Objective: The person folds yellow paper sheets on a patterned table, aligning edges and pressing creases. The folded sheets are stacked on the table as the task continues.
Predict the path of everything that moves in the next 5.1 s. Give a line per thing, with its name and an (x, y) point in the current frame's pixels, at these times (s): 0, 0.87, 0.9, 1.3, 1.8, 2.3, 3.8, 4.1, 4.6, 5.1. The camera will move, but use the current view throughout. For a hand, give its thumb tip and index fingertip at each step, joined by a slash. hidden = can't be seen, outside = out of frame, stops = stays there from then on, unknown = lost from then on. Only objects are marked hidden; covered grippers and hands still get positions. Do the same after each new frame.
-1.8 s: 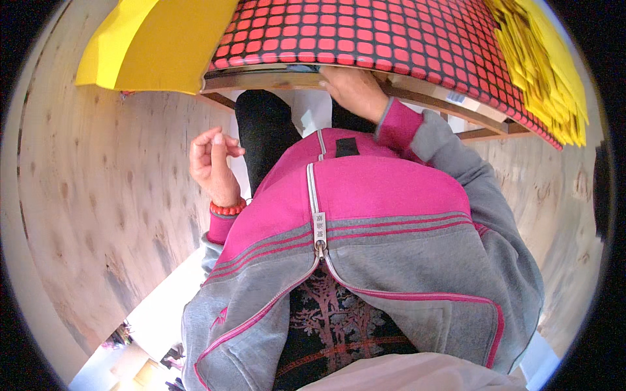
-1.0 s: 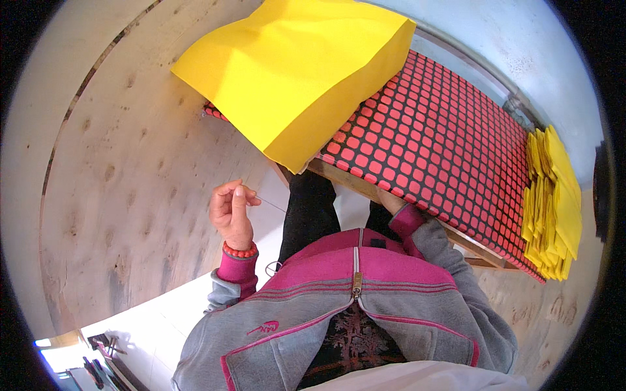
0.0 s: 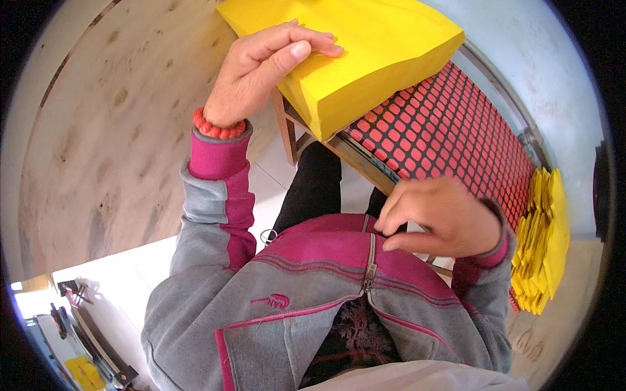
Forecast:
yellow paper sheets: (342, 37) (337, 36) (337, 36) (334, 35) (330, 39) stops
left hand: (303, 47)/(326, 48) (281, 59)/(306, 56) (282, 63)/(305, 59) (298, 75)/(305, 64) (297, 57)/(293, 52) (300, 63)/(302, 58) (295, 68)/(301, 61) (287, 53)/(283, 47) (293, 72)/(299, 65) (282, 55)/(279, 50)
right hand: (389, 243)/(394, 229) (350, 79)/(345, 70) (349, 79)/(346, 70) (347, 78)/(350, 68) (346, 82)/(348, 68) (348, 73)/(350, 58) (343, 75)/(348, 64) (347, 76)/(354, 63) (344, 75)/(347, 64) (343, 78)/(346, 67)

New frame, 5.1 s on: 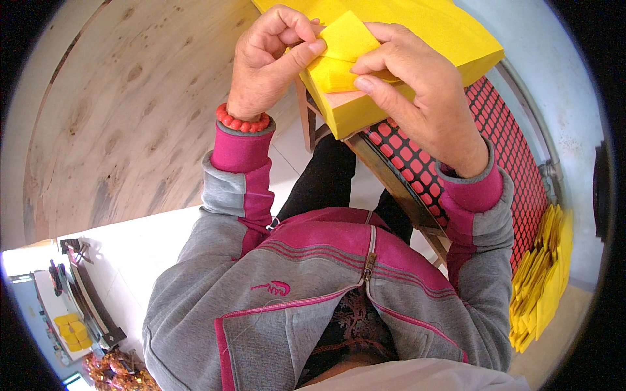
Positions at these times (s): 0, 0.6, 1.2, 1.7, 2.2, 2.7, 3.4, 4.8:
yellow paper sheets: (360, 37) (359, 37) (360, 38) (359, 37) (360, 38) (358, 38) (356, 36) (353, 60)
left hand: (306, 45)/(304, 40) (320, 57)/(317, 50) (309, 74)/(317, 58) (309, 47)/(306, 40) (309, 71)/(322, 61) (320, 77)/(323, 57) (320, 76)/(325, 52) (298, 30)/(308, 28)
right hand: (368, 80)/(373, 68) (368, 80)/(380, 65) (368, 79)/(375, 70) (368, 80)/(375, 66) (365, 80)/(375, 70) (364, 85)/(377, 69) (364, 84)/(375, 69) (412, 177)/(421, 168)

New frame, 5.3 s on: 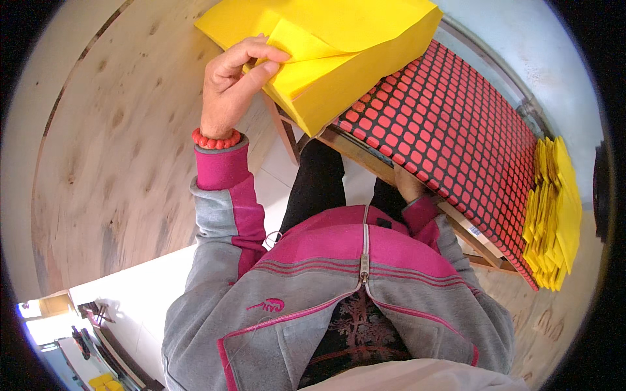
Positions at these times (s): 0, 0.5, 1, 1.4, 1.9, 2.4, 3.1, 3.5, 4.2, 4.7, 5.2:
yellow paper sheets: (311, 31) (314, 28) (297, 34) (298, 39) stops
left hand: (273, 64)/(283, 59) (266, 63)/(284, 62) (267, 66)/(286, 66) (265, 77)/(281, 69) (277, 60)/(273, 58) (273, 70)/(276, 66) (272, 75)/(275, 68) (271, 63)/(262, 57) (274, 70)/(275, 63) (269, 69)/(272, 63) (269, 64)/(265, 59)
right hand: (397, 157)/(403, 149) (381, 182)/(388, 175) (334, 84)/(323, 66) (323, 74)/(323, 64) (322, 68)/(321, 53) (318, 75)/(321, 63) (318, 74)/(318, 63) (317, 73)/(322, 56) (318, 73)/(321, 59) (317, 76)/(317, 65) (318, 72)/(321, 56)

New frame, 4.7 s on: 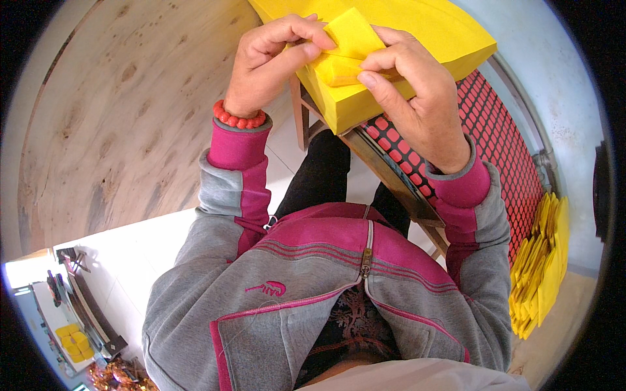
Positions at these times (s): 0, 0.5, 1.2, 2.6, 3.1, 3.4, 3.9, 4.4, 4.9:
yellow paper sheets: (360, 33) (360, 33) (360, 34) (360, 34) (359, 34) (360, 34) (359, 34) (361, 35) (355, 53)
left hand: (314, 53)/(320, 48) (316, 48)/(312, 41) (315, 67)/(324, 56) (307, 61)/(321, 54) (320, 54)/(322, 49) (310, 48)/(310, 44) (321, 69)/(323, 61) (323, 49)/(321, 45) (301, 51)/(311, 47)
right hand: (367, 77)/(371, 65) (370, 74)/(379, 58) (367, 76)/(375, 66) (366, 80)/(375, 66) (366, 79)/(374, 65) (367, 78)/(373, 64) (366, 77)/(374, 62) (369, 72)/(379, 53) (377, 54)/(375, 32)

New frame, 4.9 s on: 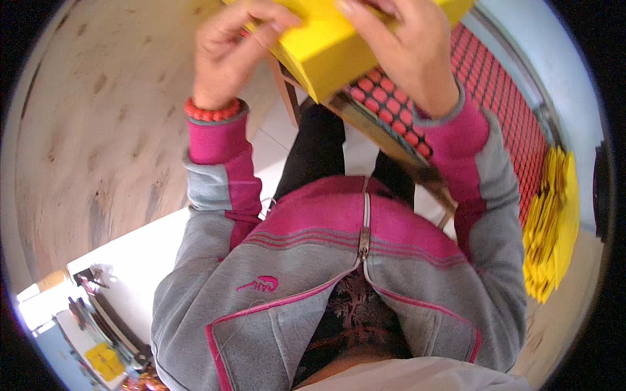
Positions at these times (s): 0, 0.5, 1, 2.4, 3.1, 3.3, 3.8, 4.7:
yellow paper sheets: (318, 14) (286, 37) (323, 11) outside stops
left hand: (264, 24)/(273, 18) (271, 16)/(295, 9) (261, 13)/(283, 7) (270, 24)/(301, 21) (280, 25)/(286, 16) (270, 19)/(265, 11) (272, 29)/(285, 24) (277, 34)/(284, 24)
right hand: (338, 8)/outside (383, 186)/(378, 179) (406, 136)/(416, 123) (347, 38)/(343, 26) (345, 30)/(352, 19) (341, 33)/(346, 17) (341, 35)/(345, 21) (339, 35)/(341, 22)

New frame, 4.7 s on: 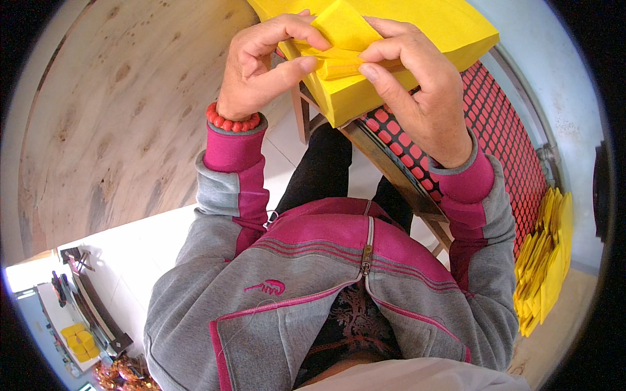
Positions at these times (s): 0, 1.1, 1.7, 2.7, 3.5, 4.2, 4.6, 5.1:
yellow paper sheets: (355, 26) (357, 27) (358, 27) (355, 28) (363, 26) (370, 24) (369, 22) (355, 25)
left hand: (308, 56)/(317, 48) (290, 52)/(305, 45) (291, 60)/(315, 42) (298, 38)/(297, 30) (302, 26)/(308, 28) (309, 42)/(330, 43) (312, 44)/(335, 45) (306, 44)/(333, 48)
right hand: (369, 69)/(372, 56) (370, 70)/(375, 57) (367, 68)/(373, 57) (369, 67)/(369, 56) (382, 174)/(385, 169) (388, 175)/(398, 162) (401, 170)/(410, 162) (373, 80)/(371, 59)

